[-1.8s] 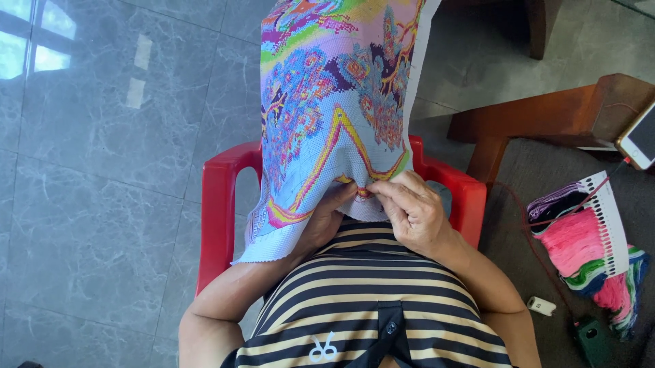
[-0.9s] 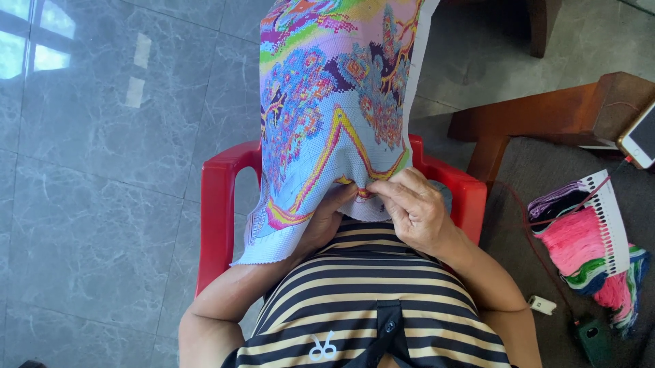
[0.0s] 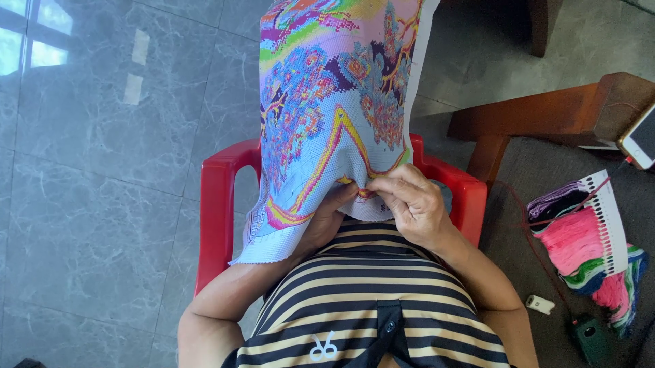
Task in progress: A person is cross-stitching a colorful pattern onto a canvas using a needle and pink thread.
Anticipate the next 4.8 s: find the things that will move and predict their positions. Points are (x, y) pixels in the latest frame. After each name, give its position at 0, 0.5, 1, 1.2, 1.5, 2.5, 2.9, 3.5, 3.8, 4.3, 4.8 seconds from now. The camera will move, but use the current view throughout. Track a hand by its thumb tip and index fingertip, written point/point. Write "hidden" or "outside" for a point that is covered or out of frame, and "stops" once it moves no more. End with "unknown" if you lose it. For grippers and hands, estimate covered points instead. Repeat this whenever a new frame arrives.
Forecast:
needle with pink thread: (366, 190) (367, 190) (367, 190) (367, 190) (366, 190) (370, 193) (373, 195) (423, 178) (374, 214) (366, 208) (371, 192)
left hand: (357, 177)/(364, 170) (357, 176)/(364, 164) (360, 175)/(368, 169) (359, 177)/(366, 172) (361, 178)/(366, 170) (360, 196)/(361, 179) (372, 192)/(365, 163) (365, 184)/(360, 157) (364, 187)/(359, 162) (365, 188)/(363, 164) (368, 186)/(370, 171)
right hand: (378, 186)/(367, 186) (378, 186)/(367, 184) (378, 186)/(368, 185) (378, 186)/(367, 184) (376, 183)/(367, 183) (368, 188)/(360, 189) (377, 191)/(376, 191) (455, 164)/(454, 168) (389, 215)/(377, 218) (381, 213)/(368, 215) (383, 194)/(373, 190)

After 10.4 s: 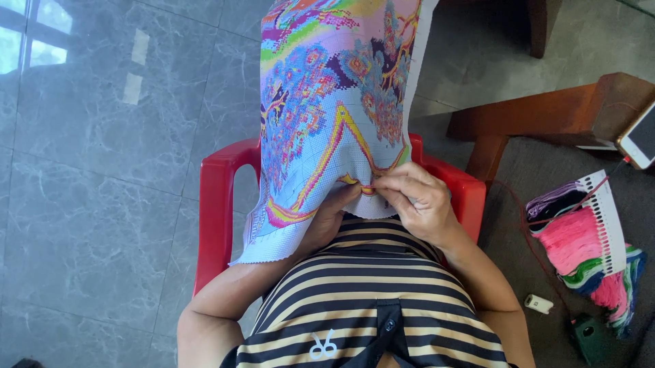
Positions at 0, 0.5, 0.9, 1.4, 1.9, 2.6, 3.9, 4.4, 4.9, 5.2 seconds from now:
needle with pink thread: (370, 187) (370, 187) (367, 186) (368, 188) (370, 191) (365, 191) (365, 206) (370, 192) stops
left hand: (362, 176)/(367, 168) (363, 176)/(368, 168) (362, 179)/(364, 167) (352, 192)/(359, 181) (354, 186)/(361, 182) (356, 178)/(362, 168) (363, 183)/(371, 171) stops
right hand: (380, 186)/(373, 186) (381, 185)/(371, 186) (378, 183)/(371, 185) (365, 189)/(360, 188) (378, 189)/(377, 187) (381, 181)/(380, 188) (377, 212)/(364, 211) (385, 192)/(375, 188) stops

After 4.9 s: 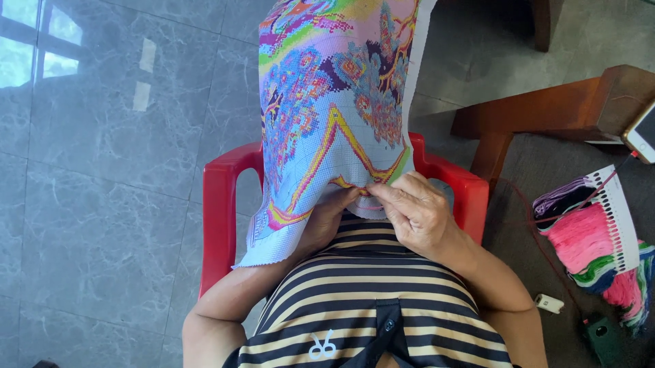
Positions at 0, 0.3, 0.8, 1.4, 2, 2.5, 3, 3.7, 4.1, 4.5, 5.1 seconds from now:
needle with pink thread: (366, 192) (366, 192) (367, 191) (363, 191) (359, 194) (359, 191) (358, 183) (362, 163) (358, 179) (353, 181) (352, 182)
left hand: (358, 184)/(365, 170) (359, 184)/(366, 170) (361, 187)/(363, 168) (353, 179)/(363, 171) (358, 178)/(366, 166) (331, 194)/(340, 163) (326, 180)/(331, 156) (348, 186)/(349, 164) (311, 168)/(323, 153) (315, 158)/(331, 145) (317, 160)/(334, 148)
right hand: (380, 193)/(368, 186) (381, 192)/(369, 188) (379, 191)/(369, 190) (372, 183)/(367, 185) (363, 189)/(369, 185) (358, 182)/(357, 178) (366, 152)/(369, 168) (376, 156)/(366, 154) (370, 187)/(355, 185) (365, 188)/(356, 183) (365, 184)/(353, 181)

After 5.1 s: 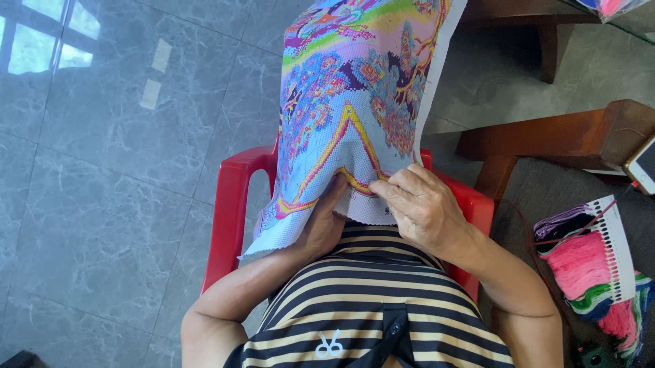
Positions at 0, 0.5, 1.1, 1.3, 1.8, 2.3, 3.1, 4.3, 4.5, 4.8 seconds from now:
colorful cross-stitch canvas: (349, 105) (350, 107) (348, 106) (349, 105) (348, 106) (349, 106) (349, 104) (357, 179) (357, 191) (366, 130)
left hand: (339, 163)/(354, 154) (362, 190)/(364, 176) (361, 186)/(360, 166) (361, 184)/(363, 164) (361, 185)/(361, 162) (358, 185)/(359, 164) (356, 208)/(360, 179) (314, 306)/(309, 327) (305, 298)/(344, 294) (349, 241)/(330, 222)
right hand: (382, 190)/(371, 186) (346, 155)/(337, 157) (380, 192)/(372, 190) (381, 192)/(374, 190) (378, 191)/(370, 189) (380, 190)/(370, 186) (376, 193)/(368, 187) (445, 300)/(425, 301) (455, 289)/(457, 294) (438, 200)/(447, 210)

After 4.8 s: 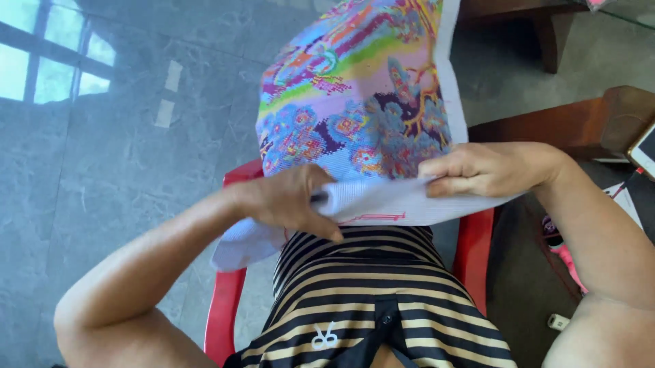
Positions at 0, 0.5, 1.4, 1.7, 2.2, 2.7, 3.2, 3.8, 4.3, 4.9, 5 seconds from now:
colorful cross-stitch canvas: (353, 131) (349, 113) (351, 114) (351, 111) (353, 105) (357, 105) (359, 99) stops
needle with pink thread: hidden hidden (405, 158) (408, 155) (411, 181) (403, 181) (418, 149) (416, 144) (414, 142) (412, 141) (416, 145)
left hand: (342, 237)/(323, 220) (375, 175)/(389, 156) (383, 159)/(392, 142) (385, 154)/(393, 138) (398, 169)/(406, 150) (405, 151)/(408, 134) (407, 149)/(406, 131) (406, 147)/(405, 131) (405, 143)/(404, 127) stops
right hand: (428, 194)/(440, 204) (446, 120)/(456, 135) (408, 161)/(405, 162) (420, 165)/(419, 169) (417, 217)/(408, 215) (398, 212)/(386, 209) (426, 152)/(425, 148) (427, 146)/(421, 142) (423, 142)/(418, 141) (419, 140)/(420, 136) (427, 144)/(424, 144)

